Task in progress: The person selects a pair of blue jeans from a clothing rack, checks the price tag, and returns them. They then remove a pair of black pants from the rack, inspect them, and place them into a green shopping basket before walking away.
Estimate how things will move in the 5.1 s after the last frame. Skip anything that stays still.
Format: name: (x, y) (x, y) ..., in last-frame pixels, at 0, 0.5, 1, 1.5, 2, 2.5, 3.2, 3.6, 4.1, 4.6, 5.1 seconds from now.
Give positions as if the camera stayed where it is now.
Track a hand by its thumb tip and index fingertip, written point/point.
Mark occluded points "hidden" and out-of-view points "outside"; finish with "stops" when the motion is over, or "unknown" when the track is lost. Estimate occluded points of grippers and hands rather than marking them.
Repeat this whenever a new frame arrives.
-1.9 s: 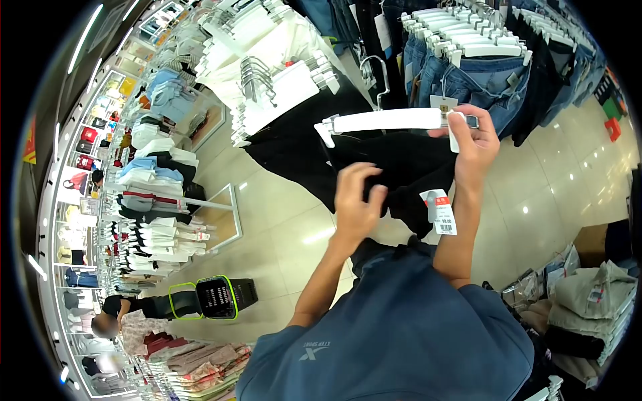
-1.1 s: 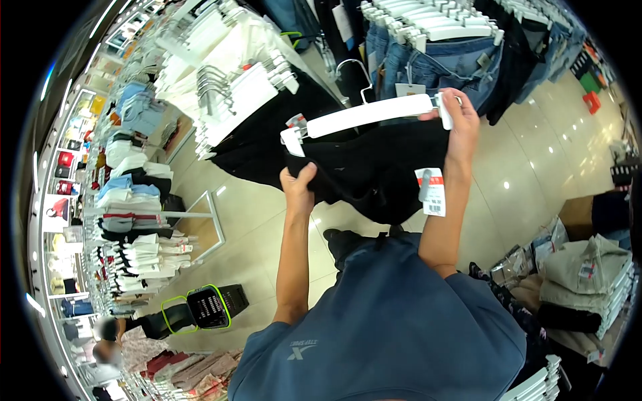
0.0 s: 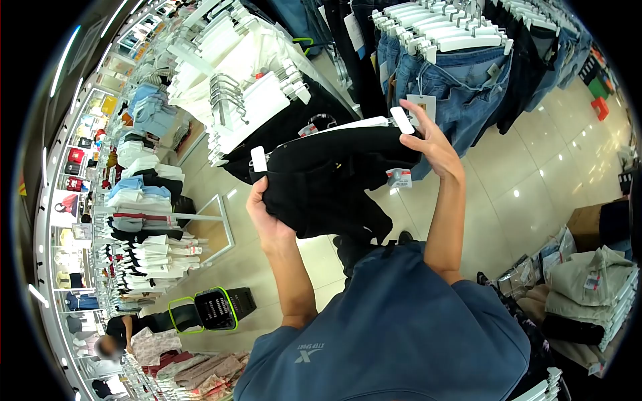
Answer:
black shorts on a white clip hanger: (329, 180) (346, 186) (344, 193) (347, 179) (349, 177) (357, 151) (336, 156) (335, 153) (362, 147) (364, 151) (367, 150)
left hand: (266, 180)/(276, 167) (283, 205)/(289, 180) (280, 203)/(281, 181) (358, 201)/(363, 208) (374, 177)/(393, 187) (364, 207)/(370, 199) (344, 198)/(353, 182) (357, 198)/(361, 180) (383, 211)/(406, 193) (397, 205)/(395, 202) (362, 209)/(365, 219)
right hand: (401, 138)/(401, 106) (421, 126)/(415, 94) (425, 111)/(416, 128) (386, 121)/(384, 136) (369, 131)/(377, 139) (450, 101)/(435, 113) (415, 106)/(401, 124) (415, 106)/(399, 132) (426, 113)/(408, 136) (417, 113)/(402, 134) (432, 107)/(418, 130)

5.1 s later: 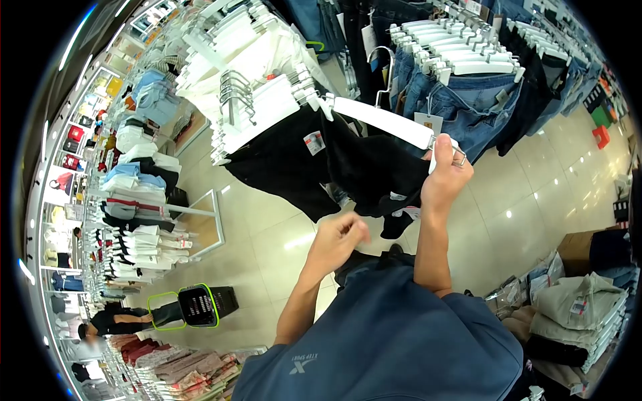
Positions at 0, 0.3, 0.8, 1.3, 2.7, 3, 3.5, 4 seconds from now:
black shorts on a white clip hanger: (377, 168) (381, 167) (392, 174) (385, 179) (387, 203) (382, 204) (392, 205) (390, 219)
left hand: (364, 224)/(366, 234) (390, 194)/(393, 188) (390, 205)/(391, 210) (387, 214)/(389, 217) (320, 190)/(332, 181) (315, 192)/(331, 182) (306, 192)/(311, 175) (349, 211)/(340, 180)
right hand: (446, 133)/(429, 154) (444, 136)/(429, 153) (457, 142)/(443, 149) (457, 142)/(440, 165) (518, 152)/(501, 157) (510, 146)/(495, 151) (507, 153)/(484, 157) (473, 182)/(461, 180)

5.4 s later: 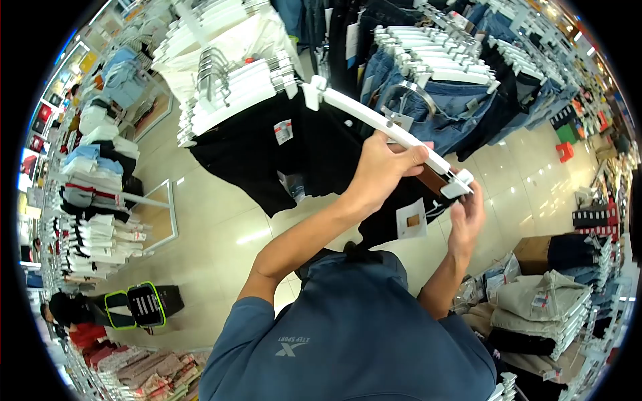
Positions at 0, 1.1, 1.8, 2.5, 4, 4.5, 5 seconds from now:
black shorts on a white clip hanger: (376, 175) (368, 176) (330, 174) (319, 184) (299, 211) (276, 175) (250, 165)
left hand: (426, 147)/(415, 139) (393, 138)/(401, 126) (386, 138)/(378, 120) (366, 145)/(366, 132) (193, 210)/(239, 200) (211, 182)/(210, 179) (191, 170)/(189, 167)
right hand: (460, 204)/(463, 169) (428, 129)/(419, 132) (422, 132)/(413, 130) (410, 149)/(404, 145) (348, 143)/(351, 138) (324, 89)/(324, 85) (282, 100)/(282, 101)

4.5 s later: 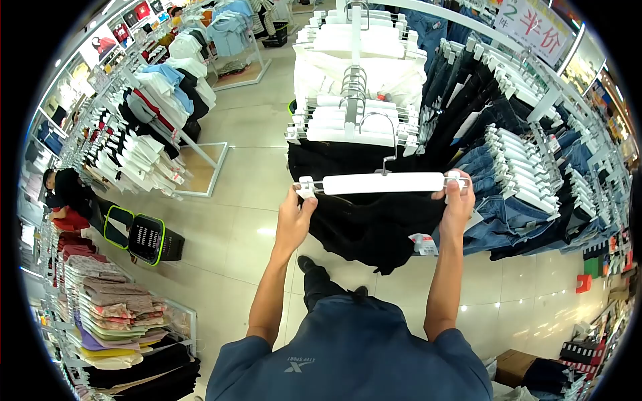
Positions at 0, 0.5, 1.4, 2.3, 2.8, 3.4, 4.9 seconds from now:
black shorts on a white clip hanger: (371, 223) (344, 195) (332, 204) (332, 204) (332, 204) (332, 204) hidden
left hand: (313, 197)/(311, 192) (291, 170)/(288, 165) (284, 301)/(280, 302) (235, 252)/(238, 254) (226, 249)/(226, 252) (243, 160)/(244, 162) (249, 94)/(249, 96)
right hand: (451, 180)/(449, 173) (405, 160)/(401, 158) (394, 320)/(392, 327) (321, 253)/(324, 257) (298, 240)/(300, 243) (307, 206)/(308, 209) (302, 85)/(301, 88)

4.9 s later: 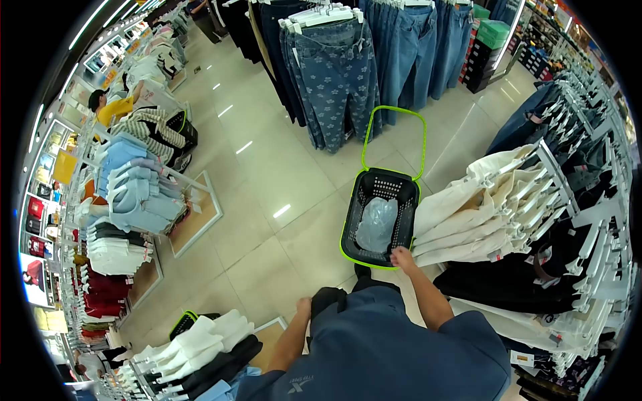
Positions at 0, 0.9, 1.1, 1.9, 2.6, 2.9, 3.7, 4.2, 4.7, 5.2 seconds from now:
black shopping basket with green rim and handle: (380, 219) (380, 219) (380, 219) (380, 219) (380, 219) (383, 222) (382, 192) (368, 202) (345, 178) (336, 164)
left hand: (310, 300)/(312, 302) (264, 247)/(265, 249) (278, 231)/(279, 234) (341, 151)/(341, 153) (367, 130)/(362, 137) (375, 126)/(371, 134) (369, 102)/(367, 106) (336, 138)/(336, 143) (291, 126)/(291, 132) (260, 105)/(265, 94)
right hand: (394, 251)/(392, 253) (359, 238)/(358, 239) (365, 218)/(365, 219) (396, 199)/(394, 199) (340, 213)/(337, 216) (330, 207)/(326, 213) (349, 188)/(347, 190) (368, 127)/(366, 131) (312, 103)/(316, 103) (264, 121)/(269, 121)

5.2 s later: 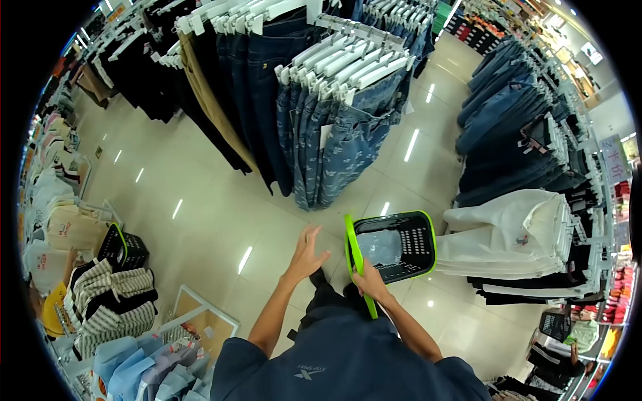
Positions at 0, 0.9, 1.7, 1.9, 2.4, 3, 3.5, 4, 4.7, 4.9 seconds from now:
black shopping basket with green rim and handle: (391, 248) (399, 258) (349, 261) (335, 265) (307, 269) (260, 250) (246, 234) (214, 204) (171, 183) (164, 171)
left hand: (328, 252)/(321, 229) (377, 314)/(368, 315) (366, 346)/(359, 344) (352, 346)/(346, 346) (323, 348)/(321, 349) (273, 307)/(273, 311) (237, 294)/(231, 290) (219, 258)/(214, 263) (160, 217)/(156, 219) (149, 215)/(145, 214)
right hand: (355, 274)/(358, 270) (405, 327)/(405, 317) (387, 325)/(384, 322) (373, 325)/(367, 321) (341, 321)/(333, 320) (293, 250)/(292, 244) (275, 254)/(277, 243) (239, 214)/(240, 198) (182, 182)/(183, 168) (176, 191)/(184, 180)

